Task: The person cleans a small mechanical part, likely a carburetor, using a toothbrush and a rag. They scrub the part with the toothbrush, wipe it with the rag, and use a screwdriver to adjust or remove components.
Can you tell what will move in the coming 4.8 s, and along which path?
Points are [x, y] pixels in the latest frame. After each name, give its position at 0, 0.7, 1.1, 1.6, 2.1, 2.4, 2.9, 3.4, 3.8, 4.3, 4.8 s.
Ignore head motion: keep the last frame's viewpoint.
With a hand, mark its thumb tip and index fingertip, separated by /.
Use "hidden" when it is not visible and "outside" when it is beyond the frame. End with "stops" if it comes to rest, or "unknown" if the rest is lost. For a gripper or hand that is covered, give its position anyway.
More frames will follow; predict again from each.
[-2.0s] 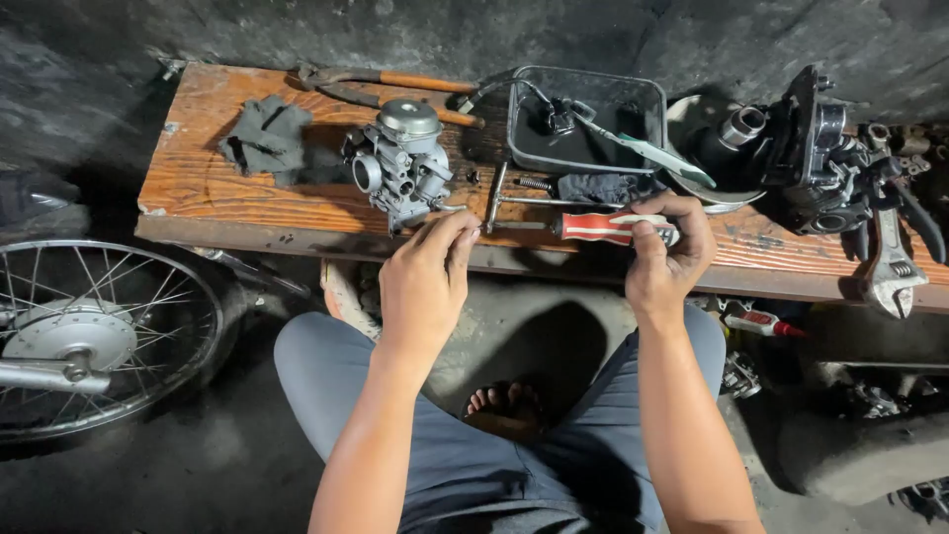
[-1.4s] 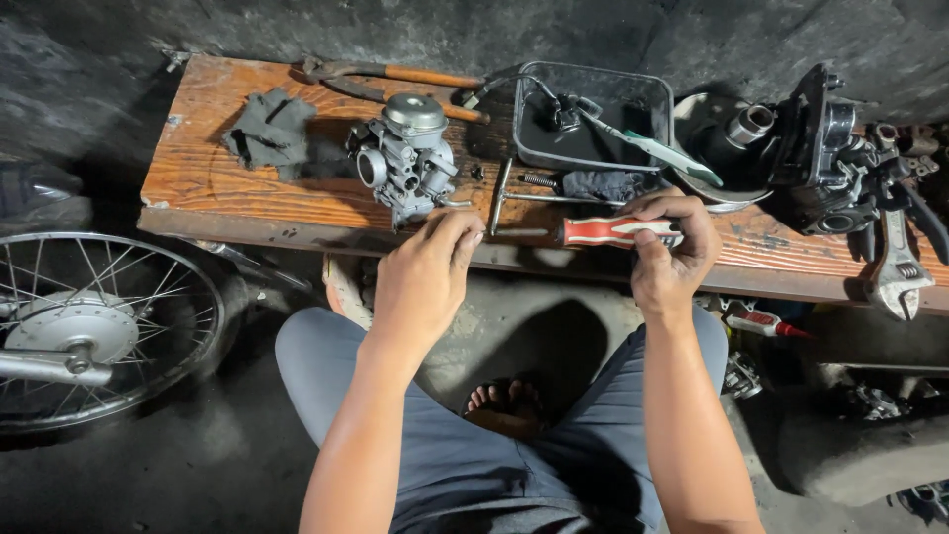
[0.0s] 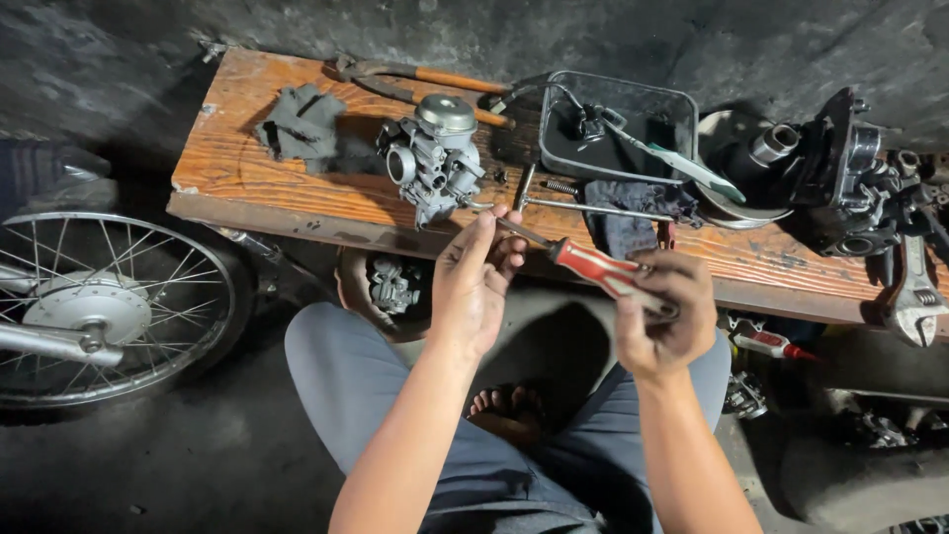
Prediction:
flag-pattern screwdriver: [590, 264] [562, 269] [555, 263] [567, 240] [584, 210] stops
left hand: [490, 219]/[503, 211] [469, 206]/[493, 198] [463, 218]/[415, 188] [488, 194]/[425, 124] [467, 195]/[421, 122] [474, 190]/[420, 127] stops
right hand: [625, 294]/[643, 279] [581, 304]/[602, 289] [576, 301]/[596, 283] [582, 272]/[602, 253] [616, 228]/[634, 211] [622, 231]/[636, 209] [629, 227]/[643, 197] [629, 228]/[649, 194] [650, 209]/[632, 215] [660, 207]/[637, 190] [646, 210]/[628, 216]

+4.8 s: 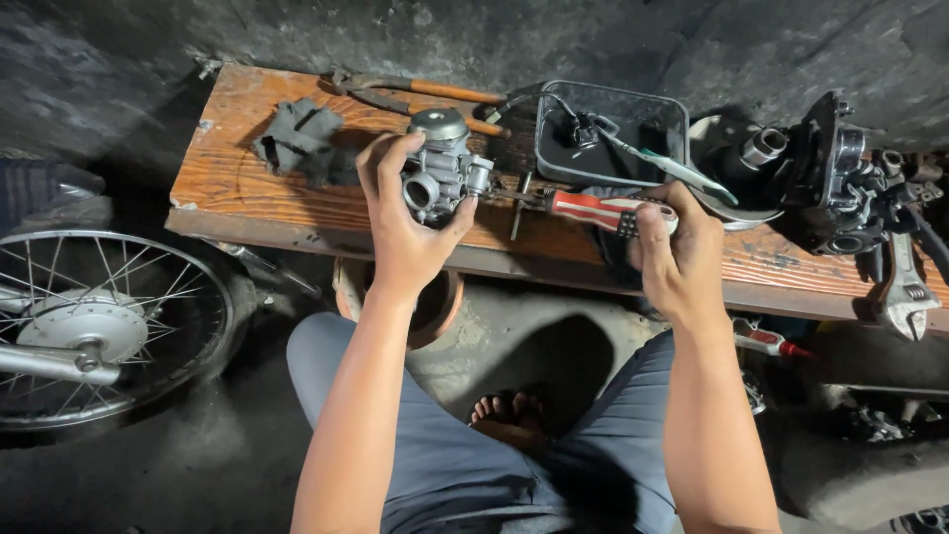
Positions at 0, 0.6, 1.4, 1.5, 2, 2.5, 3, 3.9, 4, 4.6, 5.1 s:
right hand: [644, 209]/[626, 216] [637, 211]/[636, 193] [647, 208]/[635, 194] [653, 200]/[632, 215] [627, 233]/[665, 163] [638, 227]/[655, 171] [643, 204]/[629, 209] [638, 228]/[636, 175] [649, 215]/[637, 177] [643, 214]/[647, 176] [649, 207]/[637, 194]

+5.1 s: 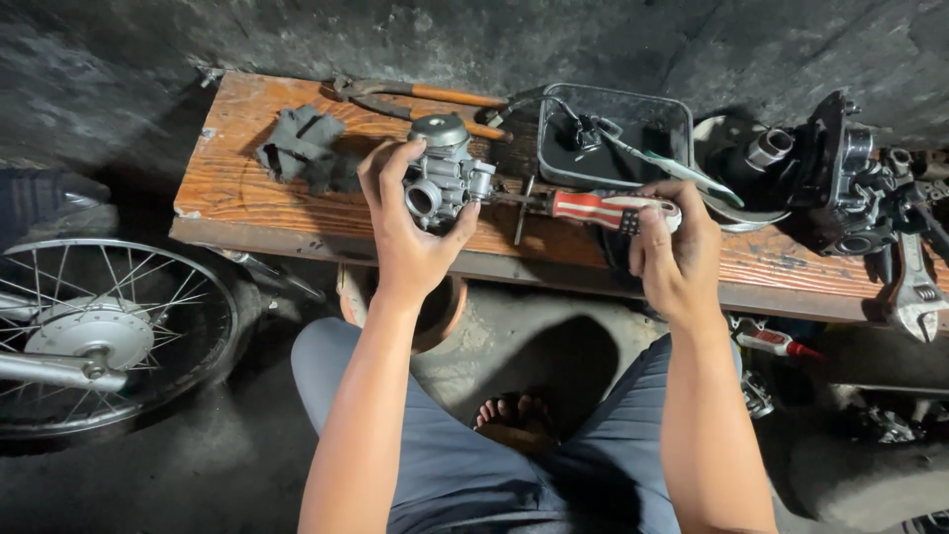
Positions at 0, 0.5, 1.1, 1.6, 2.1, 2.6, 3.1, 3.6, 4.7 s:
flag-pattern screwdriver: [584, 208] [586, 205] [586, 212] [628, 200] [574, 231] [594, 205] [609, 209] [613, 204] [629, 204]
green and white toothbrush: [670, 165] [670, 165] [670, 165] [670, 165] [670, 165] [670, 165] [670, 165] [670, 165] [820, 141]
small black part with cable: [587, 135] [587, 135] [587, 135] [587, 135] [587, 135] [587, 135] [587, 135] [587, 135] [611, 137]
left hand: [478, 200]/[425, 144] [478, 199]/[424, 142] [479, 202]/[428, 143] [459, 205]/[421, 141] [437, 206]/[412, 138] [439, 202]/[425, 177] [445, 202]/[423, 164] [580, 214]/[593, 184] [585, 149]/[591, 134]
right hand: [653, 208]/[641, 194] [631, 214]/[632, 190] [630, 211]/[633, 196] [683, 215]/[681, 199] [604, 241]/[609, 217] [612, 231]/[627, 215] [633, 230]/[638, 219] [646, 219]/[655, 208] [725, 192]/[716, 177]

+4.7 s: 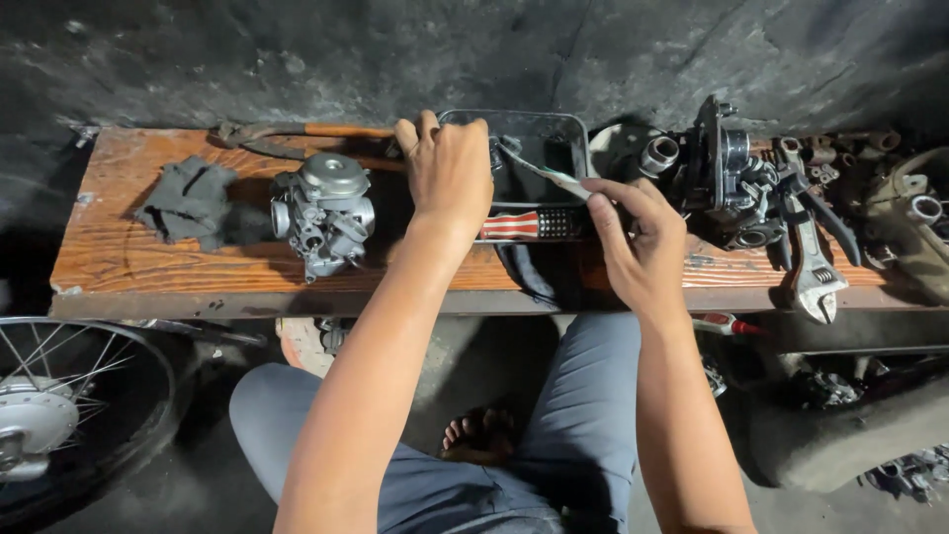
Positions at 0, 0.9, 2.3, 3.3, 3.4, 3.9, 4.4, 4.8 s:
green and white toothbrush: [564, 179] [586, 170] [595, 159] [593, 160] [593, 161] [581, 176] [586, 157] [605, 174]
small black part with cable: [494, 153] [497, 123] [498, 127] [499, 128] stops
left hand: [473, 166]/[476, 151] [495, 137]/[496, 113] [508, 152]/[496, 140] [507, 152]/[500, 143] [505, 153]/[496, 152] [498, 157]/[483, 164] [496, 155]/[487, 143] [484, 154]/[485, 150]
right hand: [594, 197]/[584, 183] [624, 174]/[614, 166] [641, 172]/[627, 167] [650, 180]/[634, 172] [650, 180]/[633, 171] [637, 186]/[625, 183] [640, 177]/[628, 171] [667, 186]/[655, 184]

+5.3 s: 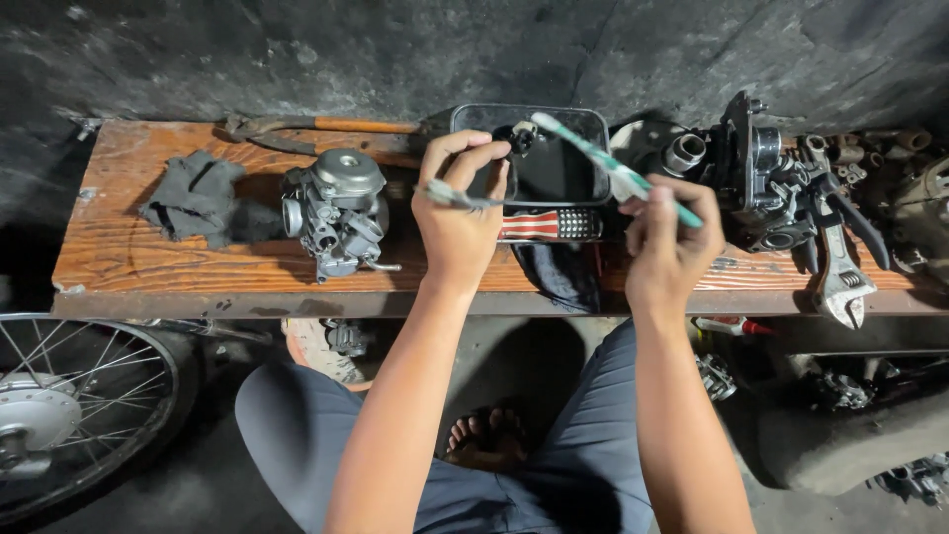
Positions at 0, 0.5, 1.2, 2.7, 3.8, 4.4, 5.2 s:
green and white toothbrush: [617, 169] [599, 182] [609, 177] [615, 174] [617, 163] [591, 165] [586, 163]
small black part with cable: [519, 139] [509, 156] [526, 152] [516, 138] [514, 131] [498, 113] [523, 142]
left hand: [506, 156]/[509, 147] [510, 163]/[523, 168] [524, 169]/[513, 143] [529, 159]/[495, 115] [488, 133]/[510, 114] [472, 105]/[487, 126] [517, 123]/[525, 118]
right hand: [663, 189]/[652, 180] [660, 204]/[644, 196] [676, 201]/[660, 191] [667, 192]/[657, 183] [687, 211]/[672, 197] [652, 210]/[635, 192] [648, 214]/[635, 190]

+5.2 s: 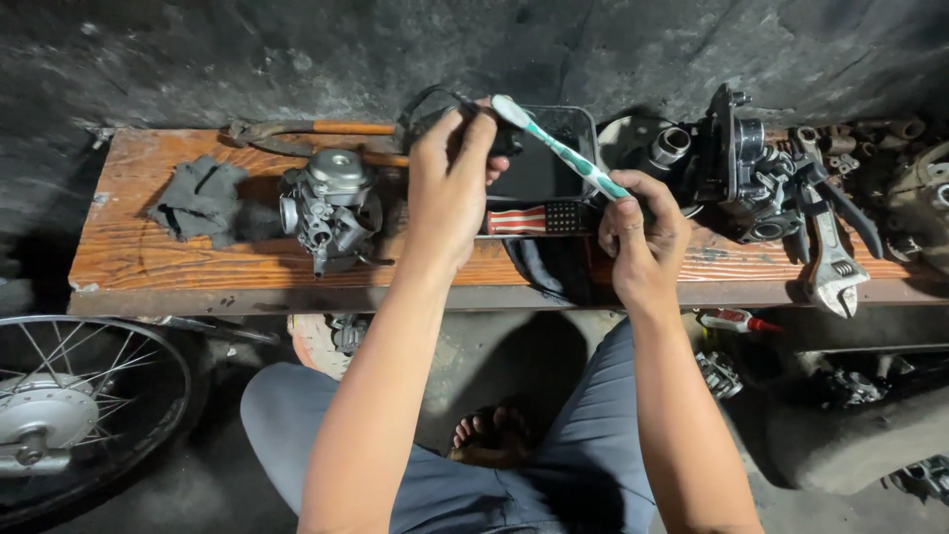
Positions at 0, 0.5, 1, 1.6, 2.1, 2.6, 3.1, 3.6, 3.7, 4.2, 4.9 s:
green and white toothbrush: [571, 154] [586, 168] [563, 159] stops
small black part with cable: [501, 133] [482, 106] [517, 137] [482, 154] [440, 204] [301, 268] [257, 289] [234, 295] [241, 303] [279, 345] [380, 284]
grey rag: [199, 200] [199, 200] [199, 200] [199, 200] [199, 200] [199, 200] [192, 207] [242, 292] [285, 294] [310, 289] [353, 284]
left hand: [493, 115]/[503, 111] [472, 116]/[477, 84] [509, 166]/[498, 125] [467, 174]/[493, 123] [439, 219]/[445, 158] [317, 290]/[273, 230] [192, 233]/[145, 199] [146, 328]/[160, 307] [199, 340]/[187, 314] [223, 329]/[235, 300] [263, 321]/[314, 278]
right hand: [628, 197]/[616, 176] [617, 189]/[620, 177] [626, 192]/[674, 140] [613, 201]/[619, 176] [590, 269]/[595, 232] [336, 285]/[315, 236] [279, 282]/[252, 266] [248, 303]/[234, 277] [256, 323]/[215, 294] [275, 367]/[280, 348] [399, 288]/[394, 259]

